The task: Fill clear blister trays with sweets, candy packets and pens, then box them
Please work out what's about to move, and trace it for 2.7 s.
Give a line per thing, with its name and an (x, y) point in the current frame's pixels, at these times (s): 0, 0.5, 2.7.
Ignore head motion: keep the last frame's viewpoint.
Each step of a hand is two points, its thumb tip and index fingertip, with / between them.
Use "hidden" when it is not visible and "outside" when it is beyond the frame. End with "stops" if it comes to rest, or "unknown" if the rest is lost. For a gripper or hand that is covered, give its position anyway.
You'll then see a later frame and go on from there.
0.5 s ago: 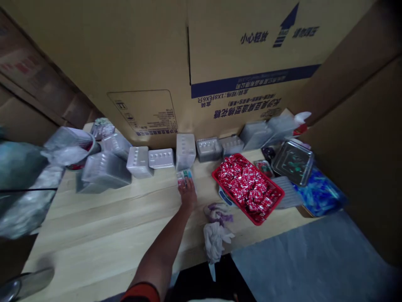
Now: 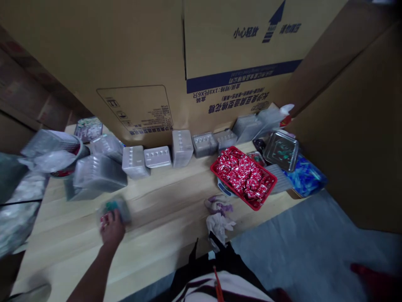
blue and white bowl of sweets: (225, 188) (225, 188) (231, 180)
left hand: (122, 221)/(117, 210) (160, 207)/(158, 203) (217, 228)/(220, 216)

